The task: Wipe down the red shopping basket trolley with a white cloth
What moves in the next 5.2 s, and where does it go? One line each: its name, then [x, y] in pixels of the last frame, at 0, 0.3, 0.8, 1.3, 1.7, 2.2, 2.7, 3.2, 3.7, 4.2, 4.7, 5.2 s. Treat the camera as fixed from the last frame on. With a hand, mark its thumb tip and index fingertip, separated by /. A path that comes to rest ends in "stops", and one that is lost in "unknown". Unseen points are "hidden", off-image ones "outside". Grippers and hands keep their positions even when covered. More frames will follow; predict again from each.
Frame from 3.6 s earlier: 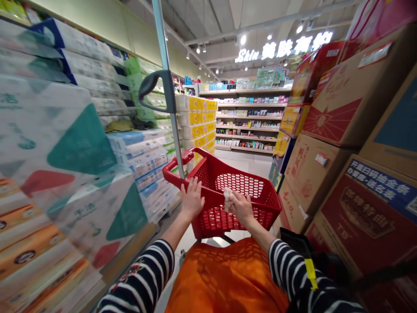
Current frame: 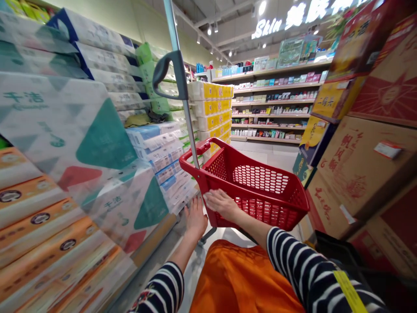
white cloth: [207, 198] [215, 191] [233, 188] [253, 195] [272, 219] [278, 221] [256, 207] [241, 191] [227, 186] [213, 194] [211, 204] [226, 198]
left hand: [203, 214]/[200, 198] [211, 215]/[209, 198] [226, 219]/[224, 201] [244, 222]/[242, 203] [258, 235]/[260, 214] [263, 235]/[265, 215] [244, 223]/[246, 205] [232, 214]/[233, 196] [222, 211]/[222, 194] [207, 216]/[206, 197] [201, 218]/[200, 200] [219, 218]/[218, 200]
right hand: [212, 205]/[205, 200] [220, 198]/[212, 193] [238, 196]/[229, 190] [260, 207]/[250, 200] [279, 227]/[268, 219] [283, 230]/[273, 221] [261, 215]/[251, 209] [246, 200]/[237, 192] [232, 195]/[224, 188] [217, 202]/[209, 197] [212, 209]/[207, 205] [232, 207]/[223, 200]

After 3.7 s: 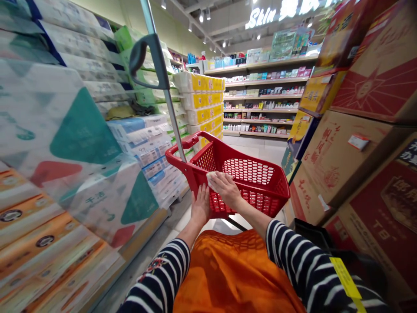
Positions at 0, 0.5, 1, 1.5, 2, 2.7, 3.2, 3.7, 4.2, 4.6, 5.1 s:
red shopping basket trolley: [231, 180] [231, 182] [231, 184] [230, 182] [230, 181] [229, 180] [228, 180] [229, 180] [230, 181] [231, 186] [241, 190]
white cloth: [212, 179] [198, 188] [197, 197] [212, 191] [231, 186] [255, 195] [272, 196] [268, 187] [276, 189] [241, 185] [255, 180]
left hand: [207, 203]/[208, 187] [193, 209]/[193, 191] [187, 211]/[187, 194] [204, 210]/[204, 193] [224, 210]/[226, 191] [247, 214]/[251, 198] [252, 212]/[259, 195] [249, 207]/[253, 190] [213, 187]/[214, 171] [217, 195]/[217, 176] [204, 183]/[207, 166]
right hand: [217, 188]/[208, 181] [203, 195]/[195, 191] [199, 202]/[194, 199] [218, 199]/[209, 193] [238, 195]/[228, 190] [261, 207]/[251, 199] [276, 206]/[267, 197] [275, 194]/[268, 184] [277, 192]/[278, 181] [246, 194]/[238, 181] [257, 182]/[254, 175]

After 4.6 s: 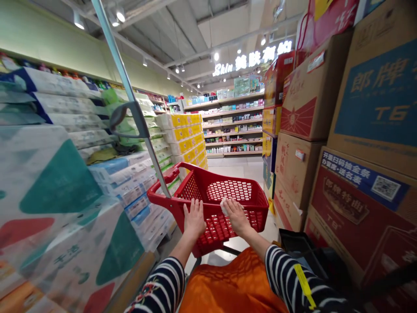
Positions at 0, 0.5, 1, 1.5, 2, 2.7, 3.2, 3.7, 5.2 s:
red shopping basket trolley: [215, 209] [224, 211] [231, 211] [232, 209] [230, 208] [235, 202] [235, 202] [234, 201] [229, 200]
white cloth: [225, 206] [236, 198] [206, 186] [197, 177] [196, 167] [206, 199] [205, 205] [203, 203] [223, 200]
left hand: [203, 220]/[201, 201] [188, 211]/[190, 194] [202, 210]/[200, 196] [201, 209]/[194, 190] [202, 209]/[194, 190] [195, 215]/[189, 194] [200, 233]/[193, 211] [199, 232]/[197, 209] [217, 211]/[216, 192]
right hand: [231, 214]/[221, 202] [238, 200]/[235, 194] [210, 188]/[204, 175] [206, 188]/[194, 183] [202, 177]/[193, 172] [211, 213]/[203, 205] [211, 215]/[200, 212] [209, 212]/[200, 206] [224, 208]/[219, 197]

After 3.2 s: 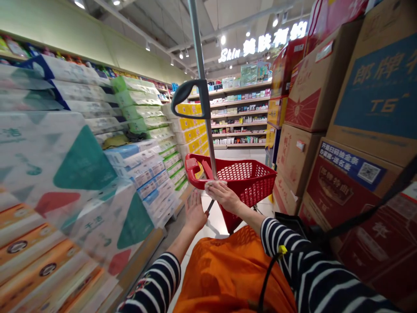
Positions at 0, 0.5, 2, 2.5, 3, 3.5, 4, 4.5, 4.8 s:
red shopping basket trolley: [237, 185] [236, 184] [231, 182] [238, 185] [236, 187] [230, 188] [229, 188] stops
white cloth: [210, 187] [208, 184] [226, 182] [245, 180] [226, 179] [236, 178] [246, 177] [231, 169] [242, 169]
left hand: [205, 210]/[199, 192] [204, 209]/[203, 190] [221, 191]/[220, 176] [218, 190]/[219, 173] [216, 194]/[216, 176] [212, 194]/[212, 177] [211, 193]/[212, 175] [212, 191]/[211, 174] [209, 190]/[209, 174]
right hand: [215, 195]/[206, 192] [213, 193]/[206, 187] [227, 188]/[223, 179] [247, 180]/[244, 172] [227, 178]/[225, 171] unknown

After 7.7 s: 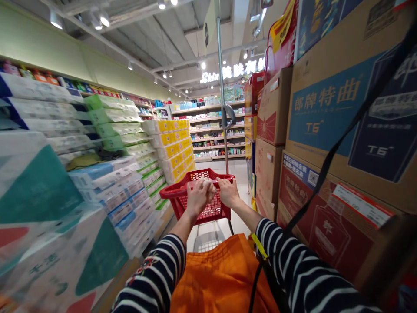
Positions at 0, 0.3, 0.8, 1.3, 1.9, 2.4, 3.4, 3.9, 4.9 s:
white cloth: [210, 190] [196, 188] [199, 187] [206, 189] [214, 187] [216, 185] [188, 190] [196, 189] [202, 185]
left hand: [208, 190]/[211, 182] [192, 187]/[190, 180] [195, 187]/[195, 179] [201, 191]/[204, 181] [214, 188]/[214, 180] [217, 186]/[217, 180] [185, 190]/[187, 182] [194, 189]/[196, 181] [198, 189]/[200, 177]
right hand: [221, 189]/[217, 178] [223, 189]/[218, 176] [223, 190]/[219, 179] [224, 191]/[220, 179] [225, 196]/[220, 182] [224, 191]/[219, 177] [220, 192]/[216, 180] [219, 191]/[216, 181] [209, 191]/[204, 180]

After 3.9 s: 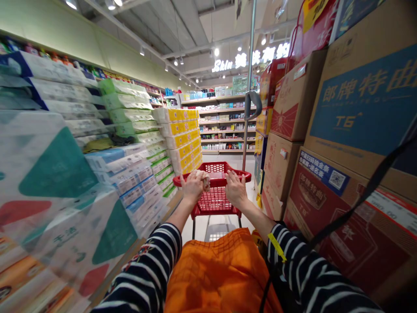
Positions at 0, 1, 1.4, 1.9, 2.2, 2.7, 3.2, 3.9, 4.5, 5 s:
white cloth: [205, 181] [211, 177] [209, 175] [235, 173] [231, 173] [223, 173] [229, 171] [240, 176] [244, 178] [246, 179]
left hand: [202, 180]/[204, 172] [206, 181]/[209, 169] [198, 186]/[195, 176] [198, 188]/[196, 180] [206, 187]/[203, 181] [203, 188]/[198, 180] [219, 194]/[217, 181] [225, 199]/[226, 184] [234, 197]/[230, 181] [235, 200]/[231, 184]
right hand: [228, 185]/[225, 174] [217, 183]/[213, 172] [212, 181]/[211, 177] [239, 179]/[232, 171] [235, 180]/[228, 173] [228, 179]/[222, 173] [232, 176]/[227, 170] [245, 183]/[237, 176] [249, 181]/[240, 175] [248, 184]/[242, 179]

